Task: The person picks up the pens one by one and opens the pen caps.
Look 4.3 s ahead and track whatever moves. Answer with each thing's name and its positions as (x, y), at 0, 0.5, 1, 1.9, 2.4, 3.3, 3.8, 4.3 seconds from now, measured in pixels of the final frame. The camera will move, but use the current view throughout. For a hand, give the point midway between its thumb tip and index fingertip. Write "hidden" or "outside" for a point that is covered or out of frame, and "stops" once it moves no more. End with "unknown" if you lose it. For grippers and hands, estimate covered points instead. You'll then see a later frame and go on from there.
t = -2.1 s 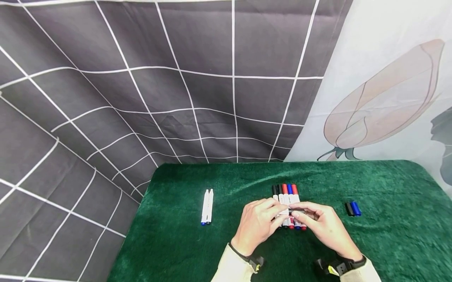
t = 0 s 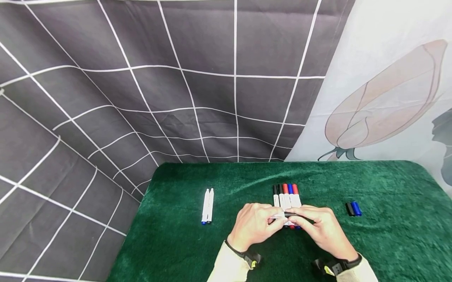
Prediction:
white marker pen: (278, 215) (276, 216) (276, 217) (275, 217) (273, 217) (269, 211) (267, 210) (258, 206)
black pen cap: (291, 214) (290, 215) (290, 216) (289, 217) (288, 217) (286, 209) (287, 208) (295, 203)
left hand: (286, 221) (286, 222) (285, 223) (281, 225) (280, 224) (279, 218) (276, 216) (266, 211)
right hand: (294, 217) (293, 218) (292, 220) (292, 221) (291, 221) (291, 212) (293, 209) (301, 204)

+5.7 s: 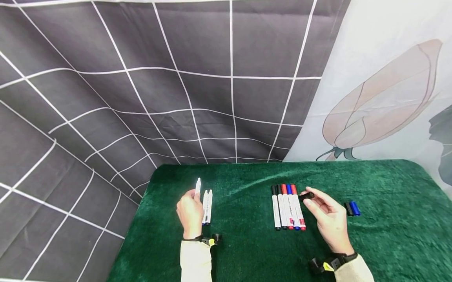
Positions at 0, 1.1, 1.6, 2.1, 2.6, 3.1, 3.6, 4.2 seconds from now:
white marker pen: (198, 189) (195, 194) (197, 196) (198, 197) (200, 198) (202, 198) (202, 197) (200, 208)
black pen cap: (307, 196) (352, 191) (362, 199) (360, 203) (359, 204) (358, 204) (359, 204) hidden
left hand: (199, 192) (197, 199) (198, 201) (199, 203) (200, 203) (201, 204) (202, 199) (253, 193)
right hand: (312, 196) (359, 192) (372, 200) (370, 205) (368, 205) (368, 205) (371, 205) (369, 201)

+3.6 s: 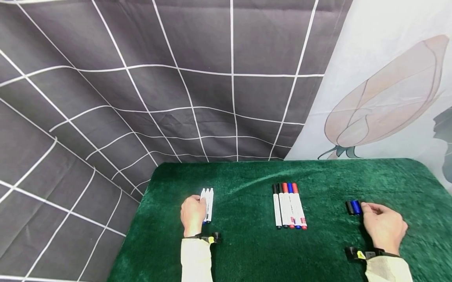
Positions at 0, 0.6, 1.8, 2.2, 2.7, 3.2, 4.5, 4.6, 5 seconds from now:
white marker pen: (203, 195) (201, 207) stops
white marker pen: (277, 210) (277, 210) (276, 204) (270, 202) (263, 198) (272, 205) (276, 211) stops
black pen cap: (274, 189) (274, 189) (273, 189) (274, 188) (273, 185) (292, 204) (285, 212) stops
left hand: (203, 198) (254, 192) (282, 217) (275, 217) (260, 207) (264, 208) (284, 214) stops
right hand: (374, 204) (371, 201) (303, 202) (302, 202) (302, 201) (296, 201) (289, 213) stops

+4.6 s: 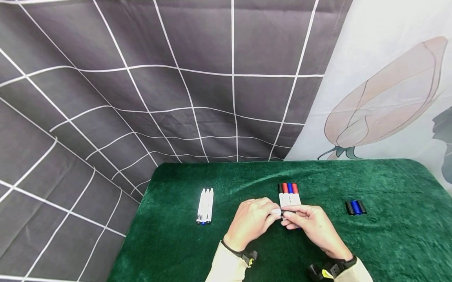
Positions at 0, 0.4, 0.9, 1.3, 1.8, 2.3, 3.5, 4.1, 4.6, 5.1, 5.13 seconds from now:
white marker pen: (275, 212) (276, 213) (275, 214) (272, 215) (269, 216) (268, 217) (267, 219) (263, 216) (260, 214) (243, 203) (242, 202)
black pen cap: (285, 212) (284, 213) (283, 214) (283, 213) (284, 214) (283, 216) (284, 218) (285, 213) (298, 208) (304, 199) (305, 198)
left hand: (283, 213) (283, 216) (282, 220) (281, 221) (279, 223) (278, 225) (279, 227) (277, 223) (273, 217) (256, 206) (254, 205)
right hand: (288, 213) (289, 214) (287, 216) (285, 216) (286, 217) (286, 217) (285, 222) (287, 216) (300, 211) (304, 199) (305, 198)

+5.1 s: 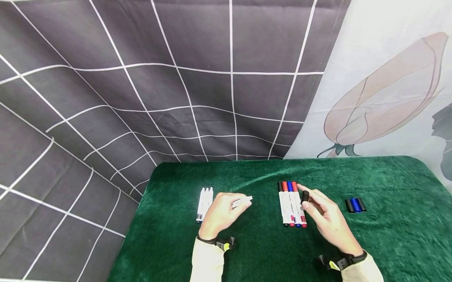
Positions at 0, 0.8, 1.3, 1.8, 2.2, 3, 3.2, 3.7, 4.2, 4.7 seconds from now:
white marker pen: (242, 201) (221, 187) (210, 184) (202, 185) (197, 190) (196, 193) stops
black pen cap: (305, 197) (318, 191) (328, 189) (344, 190) (351, 191) (367, 195) (366, 195) (366, 200) stops
left hand: (254, 204) (226, 186) (213, 181) (203, 187) (198, 193) (196, 198) stops
right hand: (305, 197) (323, 194) (335, 192) (351, 193) (358, 194) (379, 200) (379, 200) (377, 203) stops

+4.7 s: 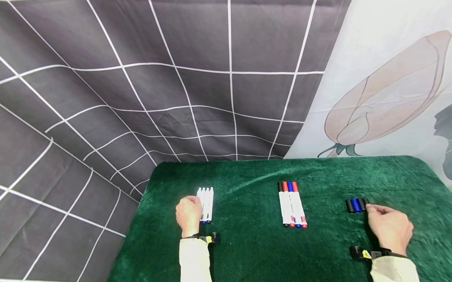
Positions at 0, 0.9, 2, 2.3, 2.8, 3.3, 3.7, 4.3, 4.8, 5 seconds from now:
white marker pen: (198, 194) (196, 206) stops
white marker with black cap: (282, 204) (282, 204) (282, 204) (281, 202) (273, 201) (271, 199) (278, 203) (278, 208) stops
left hand: (197, 200) (248, 187) (292, 213) (291, 216) (278, 216) (267, 205) (269, 206) (270, 207) (284, 210) (285, 210)
right hand: (377, 205) (381, 201) (344, 194) (333, 196) (324, 198) (317, 197) (304, 199) (294, 208) (290, 208) (289, 208)

